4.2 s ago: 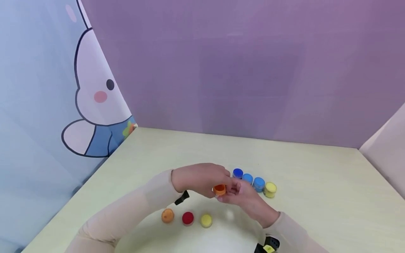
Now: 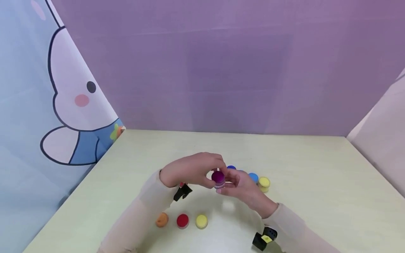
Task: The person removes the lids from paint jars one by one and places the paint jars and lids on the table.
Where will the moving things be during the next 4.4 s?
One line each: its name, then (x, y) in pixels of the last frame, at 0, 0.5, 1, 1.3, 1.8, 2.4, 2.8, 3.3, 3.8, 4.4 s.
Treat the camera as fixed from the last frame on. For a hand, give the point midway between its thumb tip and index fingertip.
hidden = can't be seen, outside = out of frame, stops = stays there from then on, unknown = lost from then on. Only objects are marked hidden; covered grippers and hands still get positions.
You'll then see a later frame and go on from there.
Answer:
purple paint jar: (219, 183) (220, 184) (223, 182) (224, 183) (225, 182) (226, 179) (229, 178) (230, 178) (224, 178) (222, 180)
purple lid: (218, 176) (219, 176) (222, 176) (223, 177) (224, 176) (227, 174) (228, 173) (230, 172) (223, 173) (221, 173)
left hand: (219, 182) (222, 183) (223, 183) (222, 181) (225, 181) (227, 178) (227, 176) (228, 177) (224, 181) (224, 176)
right hand: (215, 181) (215, 183) (217, 182) (218, 184) (218, 182) (222, 180) (224, 178) (225, 180) (219, 183) (217, 179)

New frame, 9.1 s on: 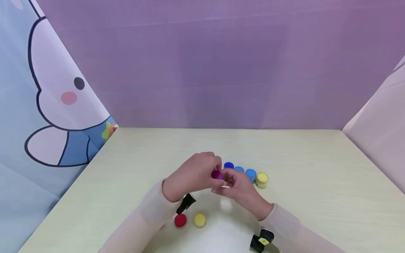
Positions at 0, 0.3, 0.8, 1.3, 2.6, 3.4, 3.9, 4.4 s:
purple paint jar: (218, 178) (216, 185) (216, 186) (217, 185) (213, 193) (214, 185) (217, 181) (220, 177)
purple lid: (216, 174) (215, 178) (215, 180) (216, 179) (211, 186) (213, 179) (221, 199) (214, 225)
left hand: (219, 181) (221, 185) (213, 183) (216, 183) (213, 194) (215, 185) (222, 203) (212, 226)
right hand: (212, 185) (210, 184) (210, 183) (210, 185) (205, 192) (210, 189) (218, 181) (214, 181)

